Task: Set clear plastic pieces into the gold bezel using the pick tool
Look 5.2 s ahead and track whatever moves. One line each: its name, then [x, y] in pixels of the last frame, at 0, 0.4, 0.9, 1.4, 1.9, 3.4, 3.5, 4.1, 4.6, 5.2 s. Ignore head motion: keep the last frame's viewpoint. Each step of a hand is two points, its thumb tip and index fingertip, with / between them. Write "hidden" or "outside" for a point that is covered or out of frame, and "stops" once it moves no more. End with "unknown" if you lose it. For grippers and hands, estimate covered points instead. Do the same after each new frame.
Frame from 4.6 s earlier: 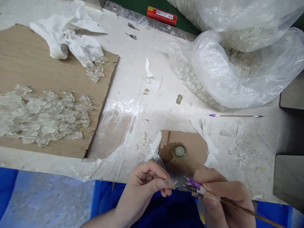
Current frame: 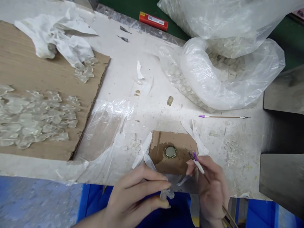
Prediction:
wooden pick tool with purple tip: [215, 193] [198, 192] [193, 188] [210, 176] [217, 182] [223, 192] [224, 195] [223, 203] [227, 194] [222, 185]
clear plastic piece: [167, 194] [159, 182] [156, 183] [164, 191] [167, 198] [165, 195] [166, 195] [166, 196] [166, 197] [166, 193]
left hand: [166, 197]/[172, 187] [164, 190]/[166, 177] [162, 188]/[164, 178] [173, 203]/[170, 181] [177, 209]/[171, 188] [172, 201]/[168, 185] [171, 202]/[168, 186] [171, 201]/[170, 188] [172, 204]/[169, 187] [168, 201]/[167, 187]
right hand: [220, 182]/[199, 159] [181, 166]/[181, 170] [178, 163]/[175, 174] [201, 174]/[190, 186] [201, 182]/[191, 191] [205, 190]/[193, 198] [203, 188]/[193, 197] [199, 197]/[190, 204] [198, 178]/[193, 180] [202, 181]/[194, 194]

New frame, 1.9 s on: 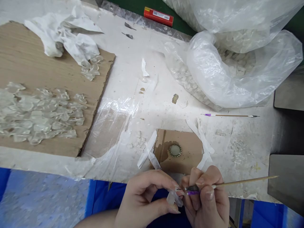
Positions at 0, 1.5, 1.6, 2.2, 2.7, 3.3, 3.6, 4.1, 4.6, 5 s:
wooden pick tool with purple tip: [228, 184] [235, 195] [237, 198] [236, 207] [239, 197] [234, 187] [233, 195] [239, 200] [204, 199] [203, 200]
clear plastic piece: [174, 198] [172, 195] [173, 195] [174, 196] [173, 197] [172, 193] [172, 194] [172, 194] [175, 209] [175, 207]
left hand: [185, 210]/[178, 189] [179, 202]/[175, 185] [177, 202]/[175, 186] [178, 201]/[178, 188] [179, 204]/[177, 188] [175, 201]/[174, 187] [176, 199]/[175, 187] [179, 199]/[178, 186] [182, 218]/[182, 202] [182, 220]/[183, 204]
right hand: [210, 183]/[199, 192] [215, 191]/[201, 199] [213, 190]/[201, 198] [208, 199]/[199, 206] [206, 179]/[201, 181] [211, 182]/[203, 196] [207, 190]/[200, 195] [223, 196]/[215, 199] [187, 190]/[188, 187] [182, 202]/[190, 197]

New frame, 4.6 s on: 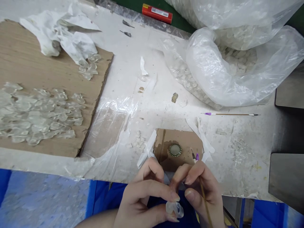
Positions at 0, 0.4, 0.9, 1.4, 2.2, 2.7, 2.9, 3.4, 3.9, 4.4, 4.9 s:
clear plastic piece: [174, 210] [174, 208] [178, 211] [178, 206] [179, 205] [178, 203] [178, 202] [179, 202] [178, 199] [178, 197] [179, 201]
left hand: [182, 219]/[182, 203] [182, 222]/[183, 205] [184, 220]/[191, 205] [183, 208]/[192, 198] [176, 206]/[196, 198] [175, 203]/[195, 194] [175, 203]/[195, 194] [176, 205]/[197, 190] [177, 203]/[196, 194] [183, 207]/[185, 196] [185, 205]/[183, 203]
right hand: [187, 191]/[188, 187] [181, 203]/[190, 197] [184, 221]/[183, 225] [176, 217]/[186, 216] [175, 205]/[186, 213] [174, 198]/[178, 209] [174, 198]/[177, 206] [177, 198]/[181, 208] [175, 196]/[181, 208] [173, 202]/[176, 209] [175, 202]/[180, 213]

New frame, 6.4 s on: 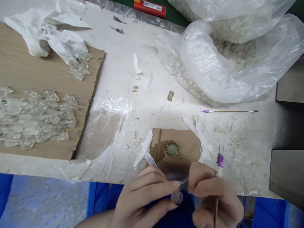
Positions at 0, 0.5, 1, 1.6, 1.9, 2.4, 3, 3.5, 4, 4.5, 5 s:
wooden pick tool with purple tip: [217, 204] [234, 206] [264, 220] [230, 139] [226, 142] [235, 143] [229, 145] [230, 150] [228, 149] [268, 185] outside
clear plastic piece: [177, 197] [186, 217] hidden hidden hidden hidden hidden hidden hidden [209, 134] [209, 135]
clear plastic piece: hidden hidden hidden hidden hidden hidden hidden hidden hidden [247, 158] [299, 211]
left hand: [175, 205]/[187, 189] [180, 220]/[201, 198] [198, 197]/[206, 204] [207, 132]/[216, 138] [211, 127]/[217, 132] [210, 135]/[214, 138] [208, 135]/[217, 137] [208, 130]/[214, 137] [210, 130]/[215, 136] [208, 136]/[216, 137] [209, 139]/[216, 138]
right hand: [192, 226]/[187, 200] [217, 181]/[203, 197] [251, 185]/[241, 194] [227, 132]/[223, 132] [222, 134]/[218, 133] [229, 135]/[224, 136] [225, 140]/[221, 143] [229, 141]/[220, 138] [224, 141]/[216, 137] [241, 157]/[241, 157] outside/[274, 196]

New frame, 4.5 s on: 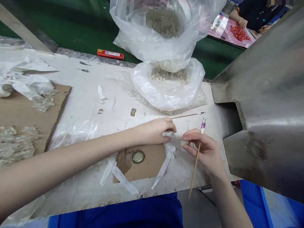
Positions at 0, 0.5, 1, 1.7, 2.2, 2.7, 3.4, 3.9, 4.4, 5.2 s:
wooden pick tool with purple tip: [197, 157] [214, 173] [183, 152] [183, 150] [192, 147] [187, 146] [185, 147] [187, 149] [186, 149] [216, 172]
clear plastic piece: [169, 134] [169, 135] hidden hidden hidden hidden hidden hidden [173, 139] [183, 161]
clear plastic piece: [184, 142] [195, 161] [174, 140] hidden hidden hidden hidden hidden hidden [192, 162]
left hand: [168, 136]/[174, 136] [168, 138]/[174, 137] [167, 127]/[172, 130] [176, 131]/[180, 136] [171, 140]/[176, 148] [176, 140]/[174, 147] [173, 136]/[172, 144] [174, 135]/[174, 144] [174, 143]/[178, 140] [179, 161]/[180, 168]
right hand: [181, 143]/[181, 143] [195, 165]/[190, 160] [174, 144]/[177, 145] [177, 144]/[176, 145] [188, 139]/[180, 138] [184, 139]/[178, 142] [181, 141]/[177, 143] [185, 143]/[178, 145] [183, 144]/[179, 144] [199, 164]/[200, 166]

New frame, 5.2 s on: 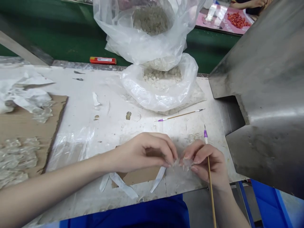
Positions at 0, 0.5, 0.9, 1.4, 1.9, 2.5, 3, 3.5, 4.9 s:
wooden pick tool with purple tip: [209, 174] [192, 200] [198, 205] [189, 201] [181, 176] [151, 204] [129, 195] [121, 191] hidden
clear plastic piece: [175, 163] [149, 196] [155, 198] [145, 209] [131, 216] [128, 212] [111, 211] [100, 208] [85, 215]
clear plastic piece: [187, 163] [164, 195] [173, 200] [171, 196] [176, 165] [173, 162] stops
left hand: [172, 164]/[171, 171] [155, 190]/[149, 197] [157, 190]/[160, 198] [153, 217]/[148, 204] [133, 227]/[143, 204] [135, 221]/[136, 206] outside/[118, 204] [105, 221]/[109, 192] [80, 222]/[94, 206]
right hand: [190, 166]/[193, 169] [170, 200]/[166, 206] [177, 208]/[178, 205] [168, 196]/[168, 196] [176, 164]/[170, 168] [129, 227]/[120, 213] [112, 212]/[104, 208] [96, 213]/[103, 209] unknown

